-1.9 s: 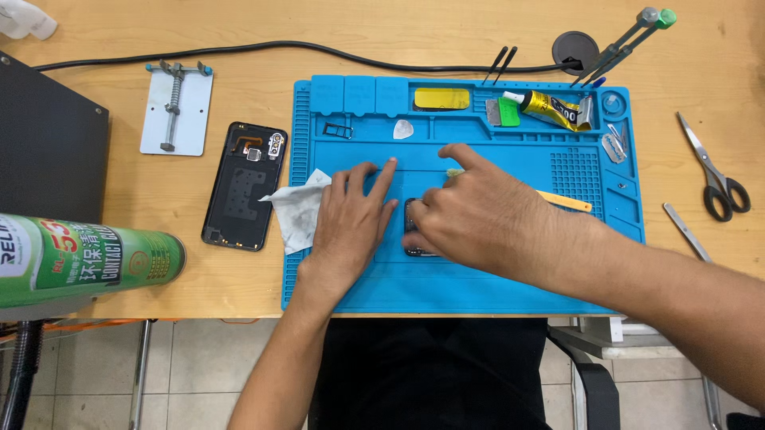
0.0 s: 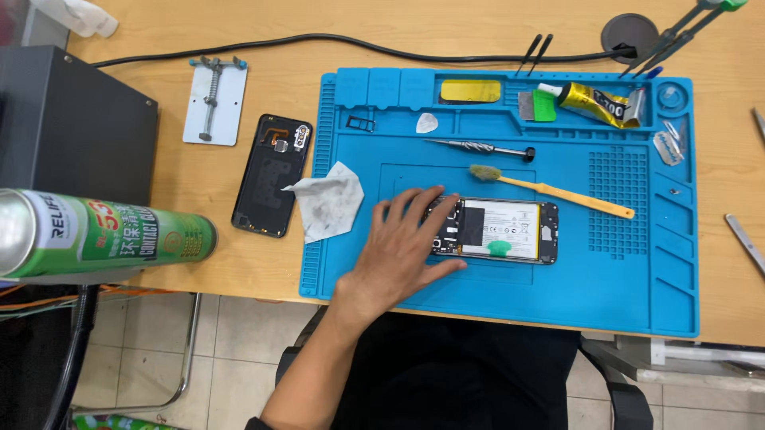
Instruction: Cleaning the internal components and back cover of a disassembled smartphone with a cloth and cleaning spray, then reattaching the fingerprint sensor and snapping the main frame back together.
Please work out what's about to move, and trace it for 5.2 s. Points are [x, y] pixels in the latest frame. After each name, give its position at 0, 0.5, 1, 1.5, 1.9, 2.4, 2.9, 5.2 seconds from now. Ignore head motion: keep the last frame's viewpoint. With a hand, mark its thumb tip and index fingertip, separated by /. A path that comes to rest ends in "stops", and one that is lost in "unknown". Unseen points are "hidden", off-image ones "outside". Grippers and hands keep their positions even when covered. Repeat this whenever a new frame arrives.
white cleaning cloth: [327, 202] [327, 202] [342, 201] [435, 316] [430, 294] [471, 279] [499, 277] [534, 197]
opened phone body with exposed battery: [493, 229] [495, 234] [517, 234] stops
left hand: [464, 269]/[460, 201] [475, 266]/[478, 204] [333, 193]/[320, 183] [427, 286]/[432, 270] [405, 264]/[406, 234] [450, 293]/[459, 270] [525, 280]/[507, 275] unknown

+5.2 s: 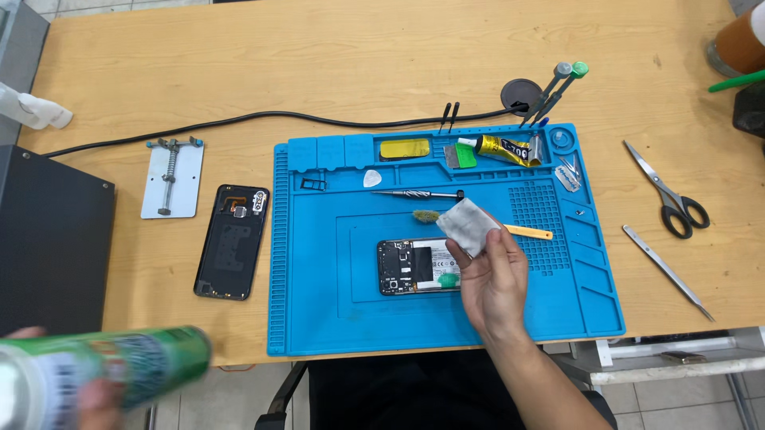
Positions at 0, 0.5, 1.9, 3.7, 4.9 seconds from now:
white cleaning cloth: [467, 226] [463, 245] [464, 252] [490, 268] [467, 254]
green contact cleaner spray can: hidden [411, 338] [420, 335] [130, 311] [130, 311]
right hand: [491, 238]/[480, 218] [490, 262]/[476, 236] [490, 270]/[474, 247] [463, 356]/[480, 280] [456, 353]/[461, 273]

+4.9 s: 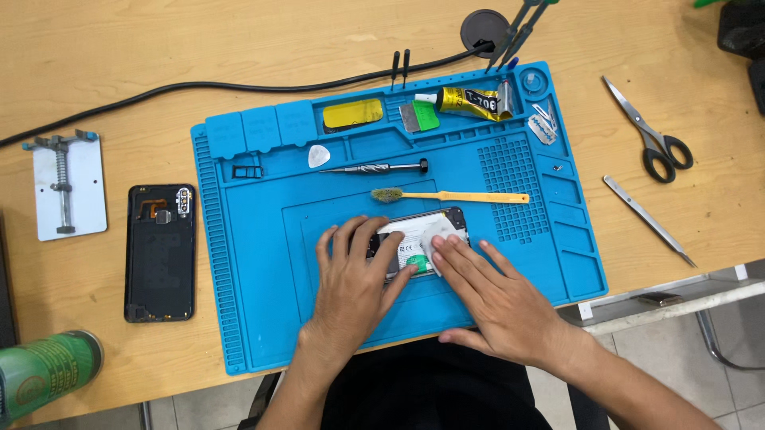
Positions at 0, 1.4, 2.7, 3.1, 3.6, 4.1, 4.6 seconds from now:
white cleaning cloth: [438, 236] [423, 259] [440, 217] [380, 242] [341, 237] [329, 239] [338, 239]
left hand: [413, 271]/[399, 240] [374, 288]/[355, 232] [380, 289]/[391, 262] [292, 288]/[295, 263] [288, 279]/[291, 255] [294, 279]/[301, 255] [293, 281]/[301, 258]
right hand: [435, 345]/[433, 260] [428, 354]/[416, 273] [456, 239]/[443, 226] [395, 326]/[377, 262] [357, 334]/[334, 258] [352, 335]/[323, 261] [363, 336]/[334, 261]

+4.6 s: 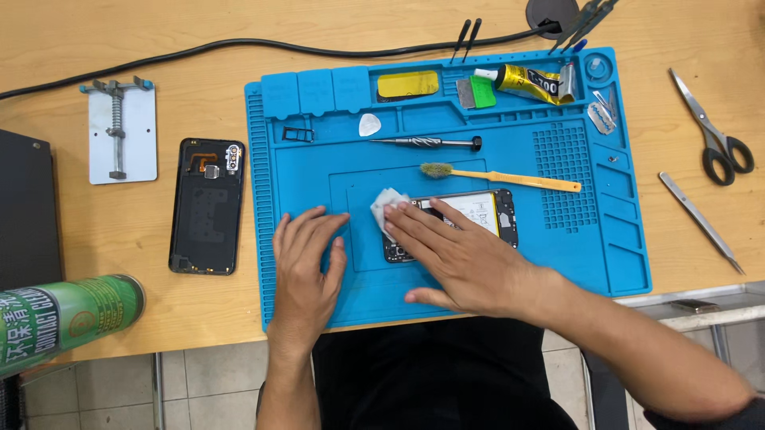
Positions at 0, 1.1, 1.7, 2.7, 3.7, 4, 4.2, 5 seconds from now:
white cleaning cloth: [388, 208] [399, 260] [407, 259] [377, 217] [245, 248] [385, 302] [439, 287] [574, 236]
opened phone body with exposed battery: [452, 225] [449, 224] [450, 223] [450, 222] [450, 227] [455, 229] [455, 229] [413, 141]
left hand: [341, 244]/[349, 224] [394, 287]/[397, 265] [399, 293]/[410, 264] [359, 234]/[380, 214] [225, 268]/[224, 239] [366, 317]/[368, 278] [336, 283]/[326, 247] [406, 196]/[399, 119]
right hand: [404, 306]/[384, 229] [496, 265]/[490, 238] [494, 262]/[488, 237] [496, 248]/[488, 238] [501, 257]/[493, 233] [425, 336]/[416, 257] [435, 295]/[427, 279] [594, 245]/[590, 216]

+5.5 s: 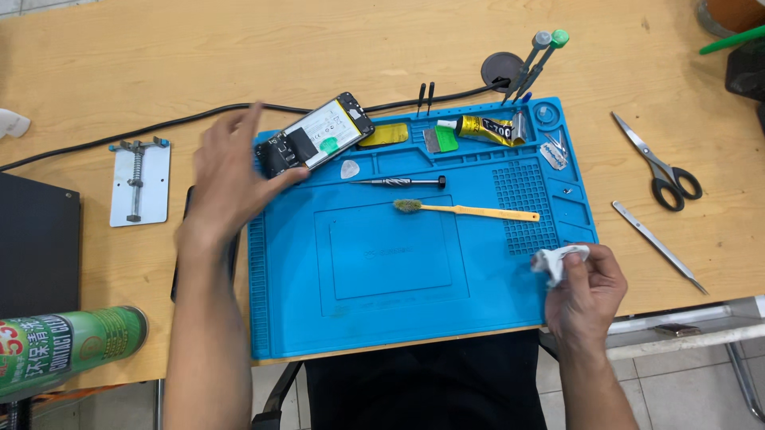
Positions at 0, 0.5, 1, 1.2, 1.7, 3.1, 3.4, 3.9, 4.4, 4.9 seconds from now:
white cleaning cloth: [559, 263] [572, 260] [428, 249] [398, 280] [385, 272] [365, 294] [368, 289] [397, 315] [435, 275] [457, 238]
phone back cover: [184, 245] [195, 243] [405, 268] [410, 268] [410, 269] [409, 265] [408, 268] stops
left hand: [309, 175]/[261, 108] [223, 271]/[139, 246] [422, 315]/[371, 252] [397, 338]/[354, 279] [403, 340]/[349, 283] [401, 338]/[338, 282] [401, 338]/[338, 282] [398, 339]/[339, 282] [401, 339]/[344, 282] [400, 343]/[345, 282]
right hand: [573, 260]/[575, 254] [582, 266]/[586, 256] [434, 268]/[436, 259] [414, 307]/[394, 292] [396, 293]/[383, 279] [376, 317]/[366, 307] [375, 307]/[368, 299] [400, 342]/[391, 330] [442, 303]/[426, 286] [468, 255]/[454, 242]

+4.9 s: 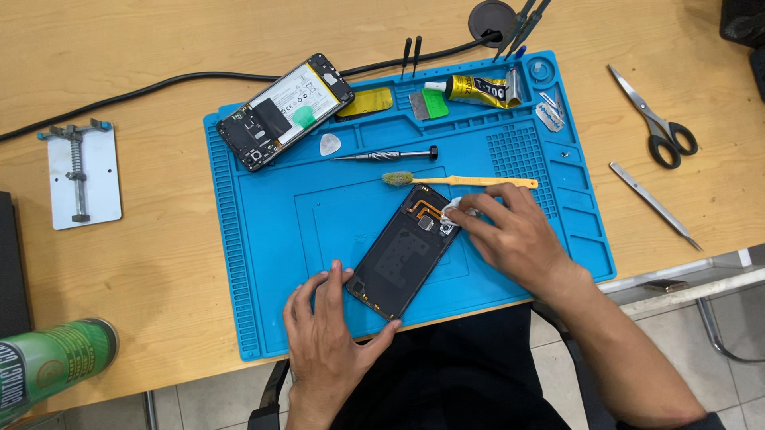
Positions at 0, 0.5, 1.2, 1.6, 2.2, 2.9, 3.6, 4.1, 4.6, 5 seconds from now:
white cleaning cloth: [452, 211] [445, 206] [369, 247] [355, 292] [454, 209] [435, 205] [436, 290] [524, 258] [528, 256] [517, 252]
phone back cover: [404, 252] [404, 252] [404, 251] [410, 243] [403, 251] [402, 253] [410, 251] [386, 287] [404, 322] [409, 274]
left hand: [398, 326]/[335, 269] [398, 325]/[339, 267] [399, 325]/[328, 271] [396, 324]/[319, 271] [401, 325]/[324, 271] [399, 322]/[328, 270] [409, 333]/[350, 262] [362, 346]/[370, 271] [365, 382]/[382, 300] [402, 329]/[383, 271]
right hand: [464, 229]/[449, 216] [452, 220]/[439, 209] [373, 261]/[371, 250] [369, 309]/[363, 309] [475, 234]/[455, 218] [452, 210]/[441, 206] [447, 294]/[436, 288] [542, 256]/[540, 245] [541, 268]/[543, 238] [507, 258]/[499, 243]

